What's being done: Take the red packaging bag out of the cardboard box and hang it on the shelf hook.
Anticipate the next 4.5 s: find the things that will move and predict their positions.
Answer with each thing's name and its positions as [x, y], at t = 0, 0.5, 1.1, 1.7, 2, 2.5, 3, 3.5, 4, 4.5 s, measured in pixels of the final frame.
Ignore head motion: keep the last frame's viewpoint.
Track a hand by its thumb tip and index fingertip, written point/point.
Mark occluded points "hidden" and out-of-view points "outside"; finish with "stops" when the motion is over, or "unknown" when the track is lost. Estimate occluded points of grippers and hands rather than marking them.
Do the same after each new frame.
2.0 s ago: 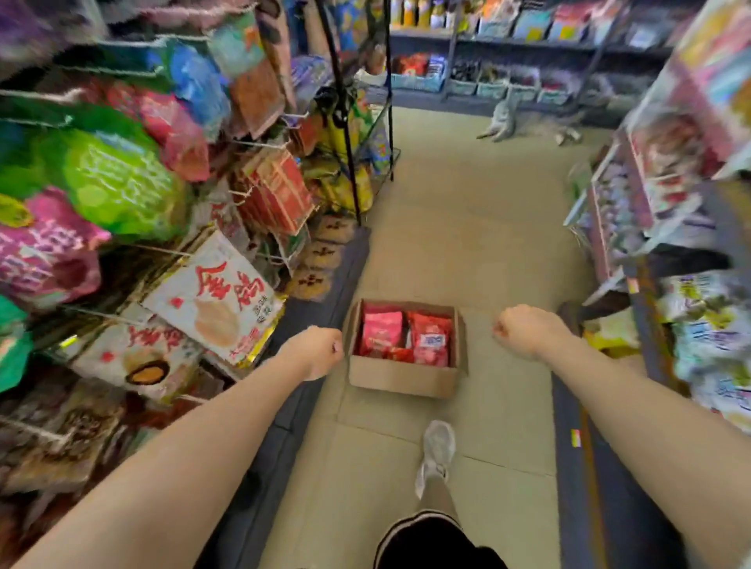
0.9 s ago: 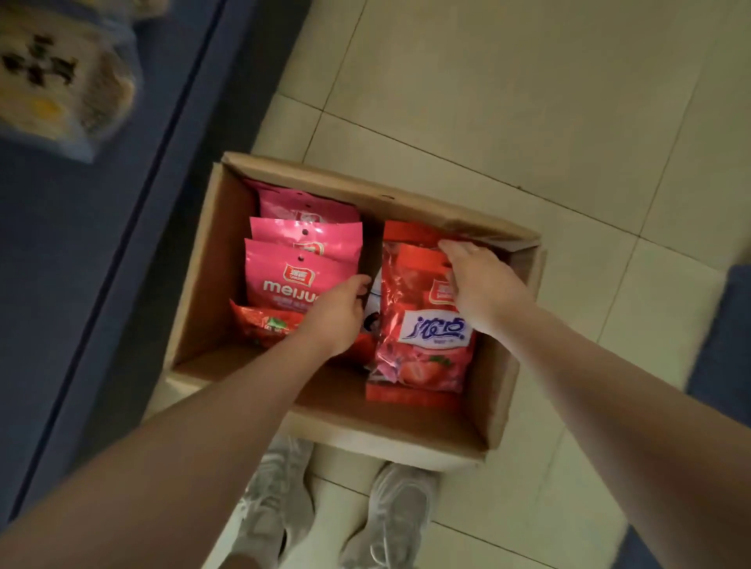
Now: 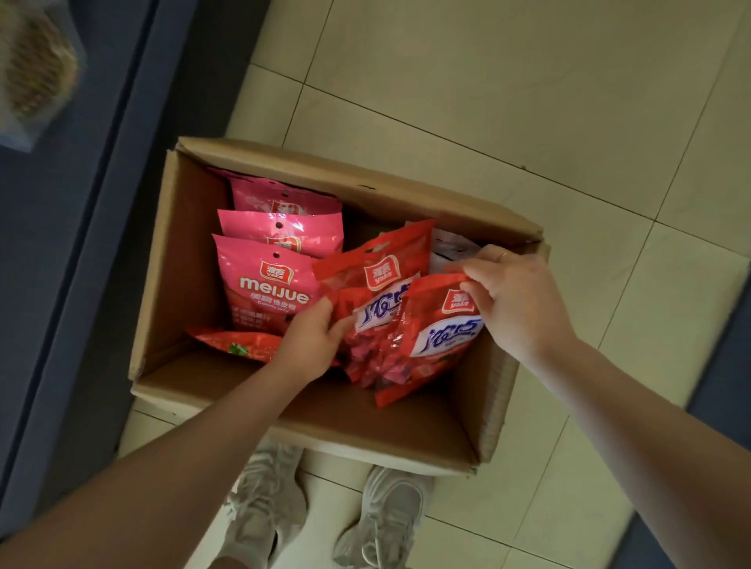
red strawberry candy bag with white label: [437, 337] [453, 351] [411, 347] hidden hidden hidden hidden hidden hidden hidden
red strawberry candy bag with white label: [378, 328] [426, 321] [338, 342] hidden hidden hidden hidden hidden hidden hidden
red strawberry candy bag with white label: [375, 279] [412, 272] [334, 257] hidden hidden hidden hidden hidden hidden hidden
left hand: [356, 311]/[351, 301] [434, 346]/[387, 281] [347, 346]/[321, 281] unknown
right hand: [470, 287]/[467, 293] [487, 293]/[469, 305] [429, 285]/[435, 279] unknown

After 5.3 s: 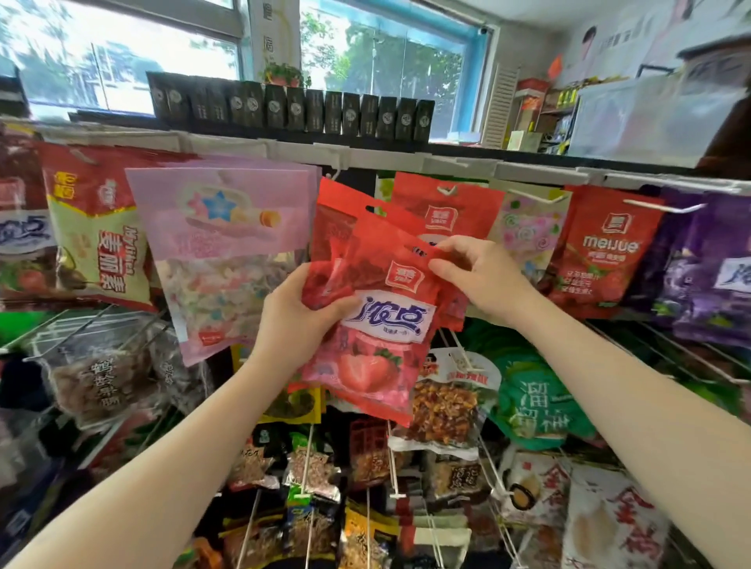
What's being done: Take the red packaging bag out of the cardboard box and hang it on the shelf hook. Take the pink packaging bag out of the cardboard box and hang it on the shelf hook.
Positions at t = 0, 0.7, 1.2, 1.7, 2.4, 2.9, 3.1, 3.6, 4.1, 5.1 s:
red strawberry candy bag with white label: [385, 318] [440, 262] [434, 259] [418, 250] [451, 207] hidden hidden hidden hidden hidden
red strawberry candy bag with white label: [338, 241] [350, 295] [329, 299] [300, 289] [422, 304] [434, 264] [434, 271] [434, 257] [424, 257] hidden
left hand: [361, 296]/[347, 270] [334, 281]/[339, 279] [305, 283]/[308, 291] [268, 275]/[272, 295] [389, 293]/[399, 289] [424, 307]/[392, 270] [416, 310]/[399, 278] [411, 300]/[389, 264] [407, 297]/[372, 298] outside
right hand: [430, 257]/[424, 259] [466, 184]/[466, 191] [449, 181]/[453, 189] [452, 186]/[459, 190] [443, 224]/[443, 230] [467, 168]/[471, 169] [453, 175]/[453, 183] [460, 184]/[468, 182] [448, 183]/[450, 189] outside

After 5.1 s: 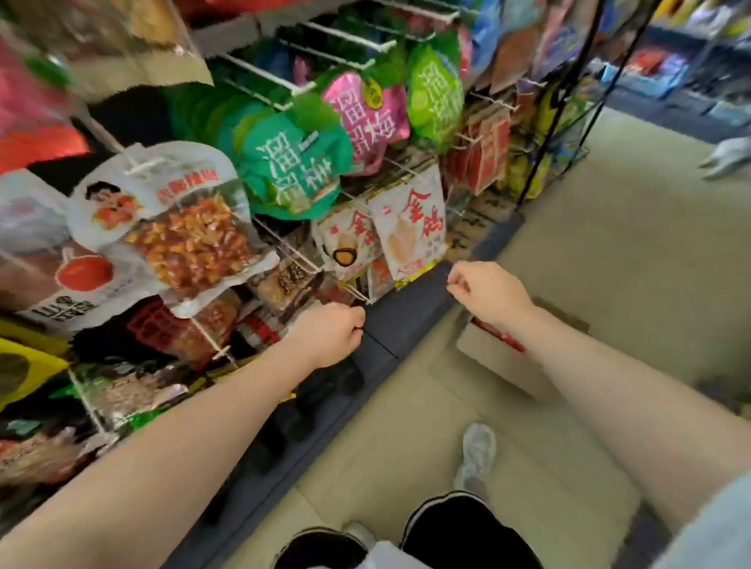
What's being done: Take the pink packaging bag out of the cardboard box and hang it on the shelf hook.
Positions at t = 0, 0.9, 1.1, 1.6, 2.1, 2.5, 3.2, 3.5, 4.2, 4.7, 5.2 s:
red-orange Meijue gummy bag: [499, 334] [499, 334] [499, 334] [506, 337] [508, 336] [503, 340] [507, 315] [499, 290] [450, 275] [308, 386] outside
pink Meijue gummy bag: hidden [505, 309] [505, 309] [505, 309] [515, 311] [514, 322] [521, 300] [514, 267] [442, 281] [185, 334] outside
pink Meijue gummy bag: hidden [512, 299] [512, 299] [512, 299] [512, 299] [510, 304] [515, 296] [540, 270] [488, 205] [371, 235] [144, 218]
left hand: [359, 322]/[354, 322] [510, 307]/[508, 312] [497, 317]/[495, 315] [491, 328]/[497, 323] [499, 335]/[496, 309] [496, 341]/[499, 318] [487, 317]/[505, 304] [498, 294]/[503, 275] [429, 273]/[410, 253] [261, 399]/[183, 394] outside
right hand: [451, 282]/[451, 283] [557, 320]/[553, 327] [536, 320]/[533, 326] [511, 315]/[507, 312] [525, 316]/[520, 311] [527, 314]/[521, 303] [523, 304]/[523, 306] [540, 270]/[532, 272] [486, 185]/[470, 192] [349, 139]/[312, 154] outside

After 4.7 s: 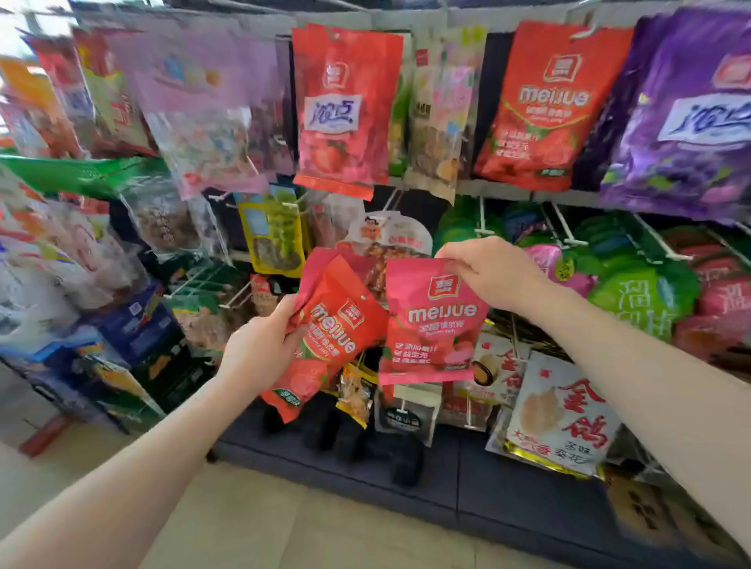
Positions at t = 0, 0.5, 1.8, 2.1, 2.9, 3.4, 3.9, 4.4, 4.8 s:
red-orange Meijue gummy bag: [325, 336] [256, 234] [183, 225] [209, 211] [226, 223] [243, 224] [271, 229] [373, 231] [475, 211]
pink Meijue gummy bag: [317, 272] [242, 156] [145, 150] [164, 134] [196, 146] [196, 145] [200, 136] [315, 128] [407, 185]
pink Meijue gummy bag: [432, 320] [350, 231] [256, 104] [260, 102] [287, 112] [266, 102] stops
left hand: [309, 318]/[298, 291] [233, 213]/[224, 190] [144, 200]/[136, 176] [165, 185]/[157, 163] [186, 191]/[182, 169] [202, 193]/[197, 186] [211, 184]/[214, 182] [318, 172]/[328, 175] [396, 165]/[414, 160]
right hand: [445, 259]/[430, 255] [351, 158]/[354, 157] [237, 30]/[236, 35] [232, 26]/[235, 30] [262, 29]/[276, 34] [252, 147]/[257, 145] [278, 164]/[266, 165] [389, 160]/[382, 165] [494, 126]/[488, 132]

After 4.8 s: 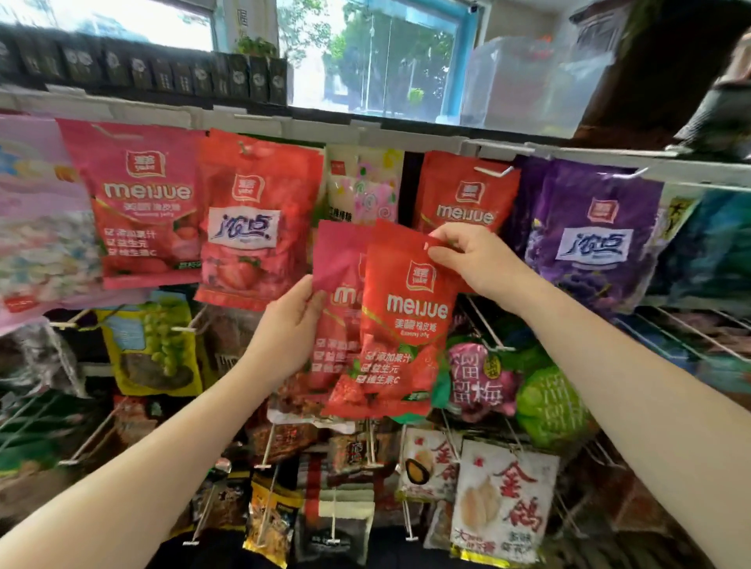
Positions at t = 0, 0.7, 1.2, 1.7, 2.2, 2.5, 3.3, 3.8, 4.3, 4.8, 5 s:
red-orange Meijue gummy bag: [405, 321] [466, 240] [455, 229] stops
pink Meijue gummy bag: [337, 311] [395, 314] [383, 321] [366, 297] [169, 262] [86, 219] [113, 205] [144, 203] [133, 203] hidden hidden
left hand: [323, 289]/[344, 286] [384, 282]/[364, 282] [371, 286]/[351, 290] [330, 265]/[337, 280] [105, 229]/[121, 237] [67, 238]/[54, 221] [112, 250]/[90, 208] [126, 239]/[105, 214] [169, 304]/[162, 296] [393, 496]/[389, 489] [485, 563]/[473, 554]
right hand: [425, 250]/[422, 258] [498, 168]/[500, 172] [502, 186]/[518, 162] [392, 213]/[387, 217] [188, 174]/[190, 174] [102, 130]/[100, 137] [97, 116]/[106, 123] [144, 124]/[165, 137] [206, 209]/[206, 177] [446, 497]/[450, 491] outside

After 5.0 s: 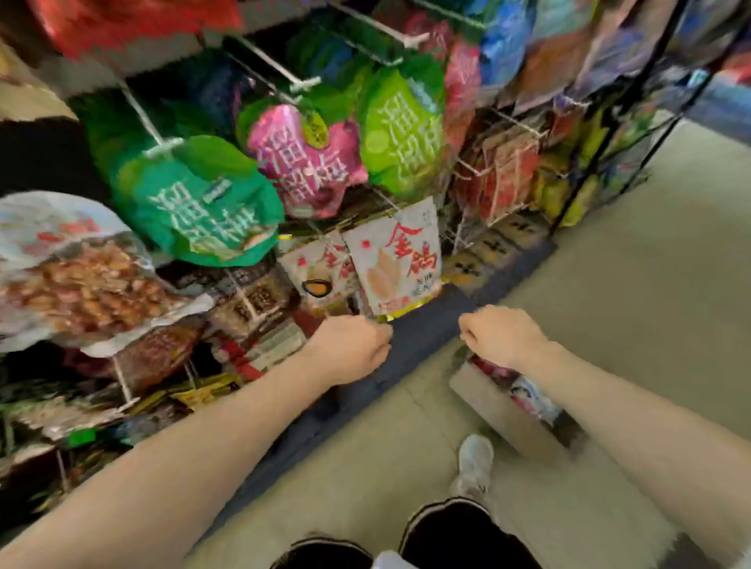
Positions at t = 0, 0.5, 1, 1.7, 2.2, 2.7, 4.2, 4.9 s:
pink Meijue gummy bag: [493, 368] [493, 368] [493, 368] [492, 377] [504, 370] [450, 307] outside outside
pink Meijue gummy bag: hidden hidden hidden [492, 344] [528, 340] [529, 239] outside hidden
left hand: [390, 337]/[379, 335] [492, 337]/[485, 347] [494, 364]/[493, 357] [495, 364]/[492, 358] [503, 347]/[498, 345] [457, 284]/[449, 282] unknown
right hand: [461, 326]/[463, 323] [556, 348]/[556, 356] [542, 352]/[543, 352] [520, 353]/[518, 351] [544, 350]/[537, 349] [537, 235]/[549, 245] unknown

